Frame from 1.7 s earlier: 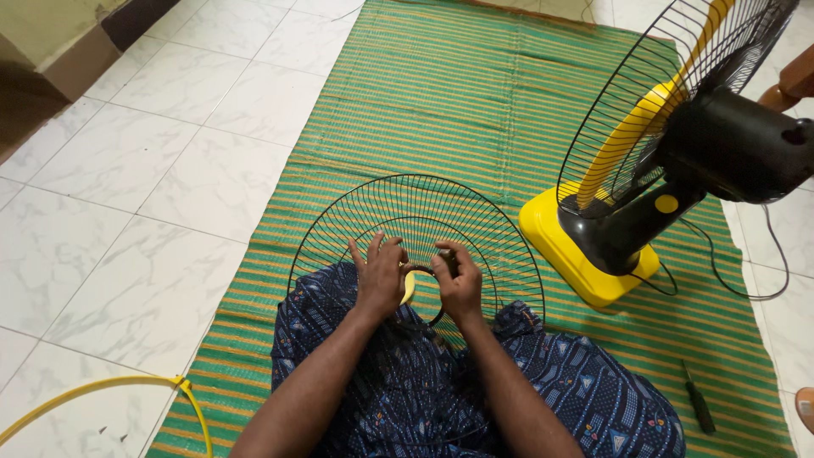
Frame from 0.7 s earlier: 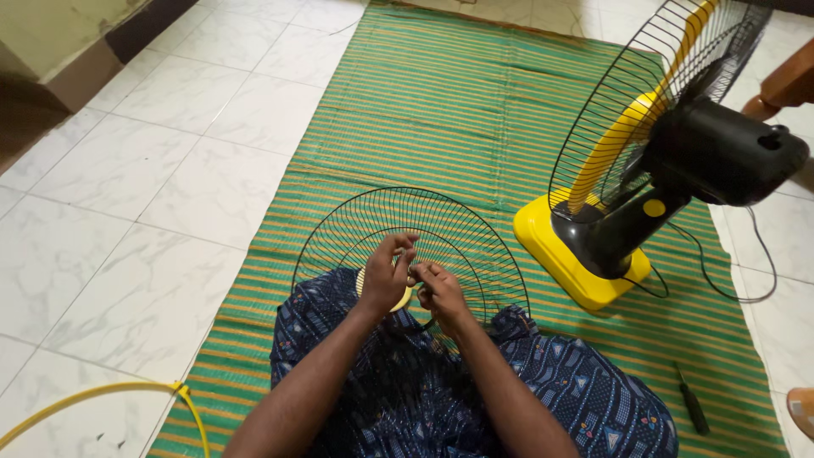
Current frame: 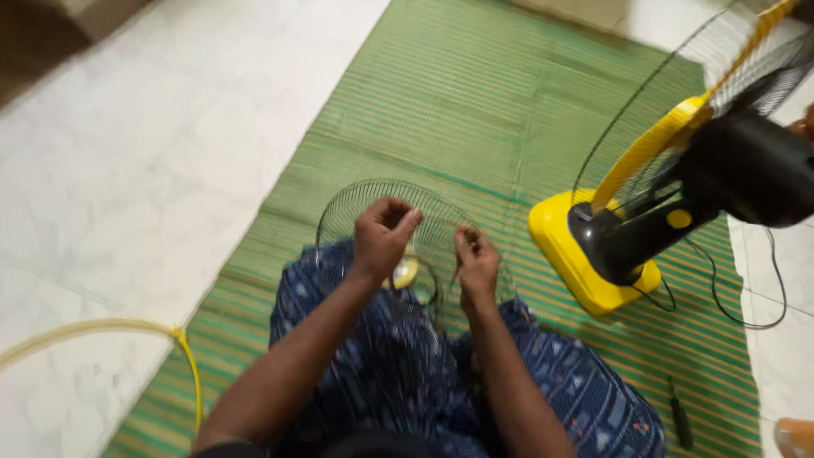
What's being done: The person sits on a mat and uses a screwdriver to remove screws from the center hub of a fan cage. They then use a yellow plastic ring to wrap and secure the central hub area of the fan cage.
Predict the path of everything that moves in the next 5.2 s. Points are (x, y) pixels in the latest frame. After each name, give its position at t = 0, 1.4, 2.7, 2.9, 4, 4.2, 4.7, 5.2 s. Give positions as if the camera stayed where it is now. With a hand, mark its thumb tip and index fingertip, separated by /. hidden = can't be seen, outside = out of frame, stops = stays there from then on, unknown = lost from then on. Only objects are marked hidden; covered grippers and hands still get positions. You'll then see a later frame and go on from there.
black wire fan grille: (415, 282) (416, 277) (450, 269) (449, 264) (455, 239) (415, 198) (241, 189) (196, 230)
small yellow-green tester screwdriver: (463, 254) (463, 218) (435, 277) (433, 278) (455, 260) (498, 217) (484, 238) (480, 228)
left hand: (419, 210)/(416, 212) (110, 344)/(107, 341) (357, 235)/(347, 216) (361, 232)/(351, 216) (378, 251)/(377, 241) (357, 244)/(346, 231) (253, 250)/(259, 249) (226, 267)/(235, 271)
right hand: (461, 233)/(460, 226) (485, 214)/(480, 208) (424, 284)/(433, 279) (423, 287)/(433, 273) (455, 257)/(455, 235) (493, 223)/(490, 208) (490, 224)/(490, 202) (499, 224)/(498, 212)

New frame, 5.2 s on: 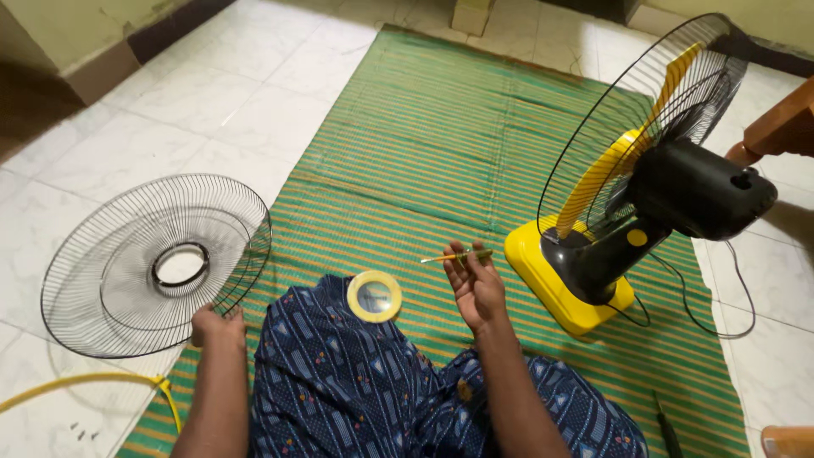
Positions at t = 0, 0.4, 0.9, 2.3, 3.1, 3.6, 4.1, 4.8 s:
round yellow hub cap with clear center: (374, 296) (374, 296) (375, 288) (418, 294) (419, 291) (422, 288) (427, 295) (422, 296)
small yellow-green tester screwdriver: (458, 256) (464, 258) (473, 255) (454, 279) (455, 280) (459, 279) (462, 280) (434, 295)
left hand: (209, 303)/(217, 307) (281, 271)/(239, 266) (393, 292)/(365, 255) (395, 280)/(402, 275) (404, 285)/(407, 273) (407, 282)/(409, 276) (405, 280)/(412, 283) (423, 292)/(421, 285)
right hand: (475, 251)/(474, 241) (476, 256)/(476, 243) (480, 255)/(482, 245) (440, 282)/(443, 275) (441, 282)/(448, 276) (444, 277)/(452, 271) (445, 278)/(452, 272) (424, 291)/(429, 284)

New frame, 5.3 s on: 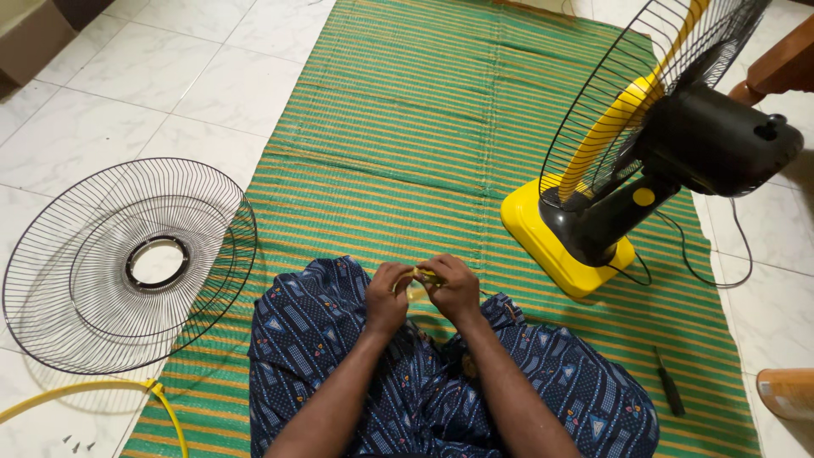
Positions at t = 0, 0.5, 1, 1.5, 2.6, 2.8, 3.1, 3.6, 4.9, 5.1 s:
round yellow hub cap with clear center: (418, 281) (425, 229) (462, 253) (466, 275) (460, 288) (447, 285) (435, 277) (427, 261) (440, 269) (448, 275)
small yellow-green tester screwdriver: (430, 276) (457, 240) (516, 260) (522, 256) (457, 263) (443, 254) (438, 250) hidden (490, 245) (501, 244)
left hand: (410, 278)/(410, 268) (414, 226)/(412, 221) (450, 249)/(439, 243) (449, 257)/(439, 251) (439, 271)/(445, 268) (433, 259)/(439, 257) (423, 253)/(416, 252) (401, 245)/(382, 222) (407, 258)/(392, 249) (415, 264)/(394, 253)
right hand: (417, 275)/(420, 266) (425, 232)/(439, 220) (477, 254)/(478, 227) (514, 265)/(460, 244) (484, 281)/(419, 255) (471, 262)/(424, 253) (458, 251)/(419, 254) (481, 225)/(426, 229) (489, 246)/(447, 234) (496, 251)/(459, 241)

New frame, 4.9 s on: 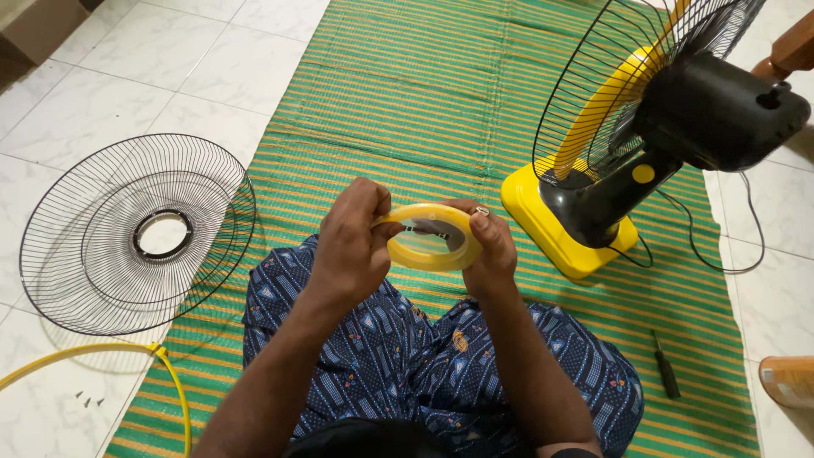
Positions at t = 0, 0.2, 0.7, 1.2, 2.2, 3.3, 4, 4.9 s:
round yellow hub cap with clear center: (430, 237) (438, 242) (432, 253) (425, 238) (430, 240) (427, 225) (443, 215) (425, 230)
small yellow-green tester screwdriver: (482, 214) (493, 213) (483, 245) (467, 257) (449, 251) (492, 227) (481, 233) (446, 250)
left hand: (397, 225)/(381, 214) (405, 231)/(384, 218) (424, 236)/(415, 221) (418, 234)/(410, 222) (416, 227)/(421, 216) (401, 215)/(397, 203) (426, 210)/(420, 213) (419, 226)/(402, 229)
right hand: (479, 214)/(440, 203) (486, 218)/(452, 210) (454, 232)/(451, 219) (433, 241)/(445, 215) (433, 234)/(447, 218) (454, 217)/(469, 202) (437, 225)/(466, 214) (434, 236)/(449, 229)

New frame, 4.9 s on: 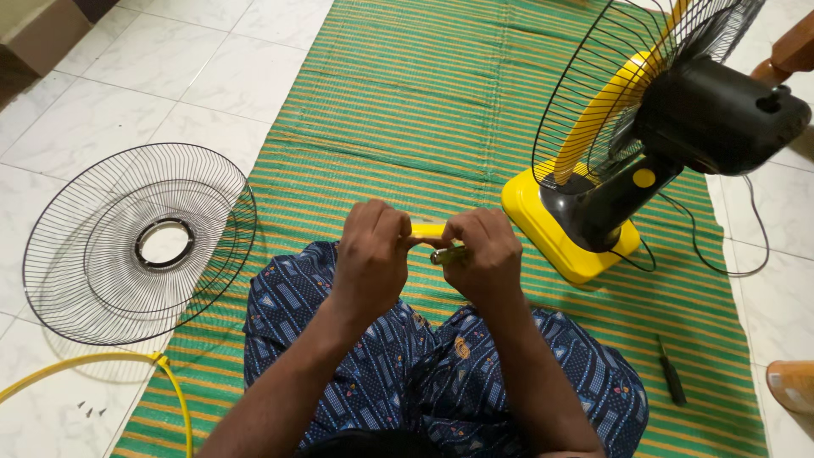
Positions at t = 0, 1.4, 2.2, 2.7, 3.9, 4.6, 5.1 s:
small yellow-green tester screwdriver: (448, 254) (463, 244) (458, 244) (460, 247) (481, 229) (455, 237) (463, 225)
left hand: (421, 230)/(404, 234) (416, 236)/(394, 228) (415, 229)/(411, 222) (410, 229)/(409, 229) (411, 240)/(388, 223) (408, 233)/(390, 229) (408, 236)/(388, 233)
right hand: (435, 241)/(451, 233) (421, 237)/(445, 224) (431, 235)/(454, 229) (420, 241)/(459, 239) (442, 224)/(467, 208) (425, 236)/(447, 223) (430, 246)/(459, 228)

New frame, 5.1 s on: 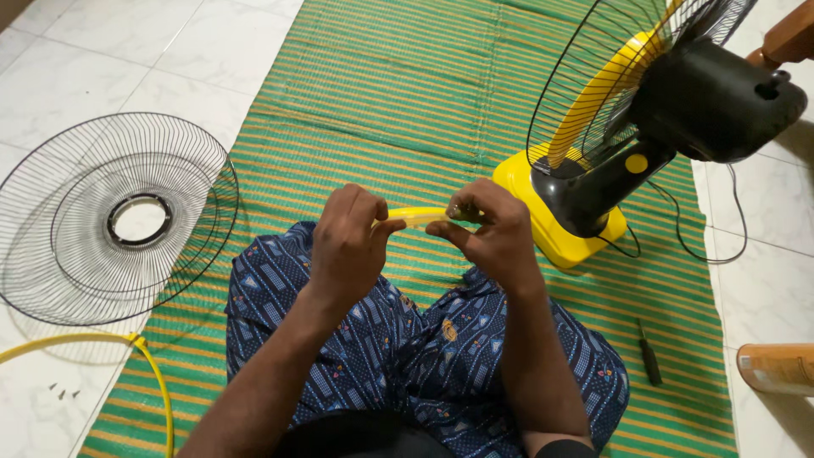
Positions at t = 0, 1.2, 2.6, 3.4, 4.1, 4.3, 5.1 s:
small yellow-green tester screwdriver: (459, 211) (450, 235) (445, 230) (479, 218) (453, 239) (451, 237) (446, 235)
right hand: (425, 232)/(455, 214) (419, 218)/(462, 227) (428, 218)/(445, 210) (432, 205)/(456, 185) (424, 215)/(444, 207) (420, 215)/(441, 206) (415, 218)/(429, 199)

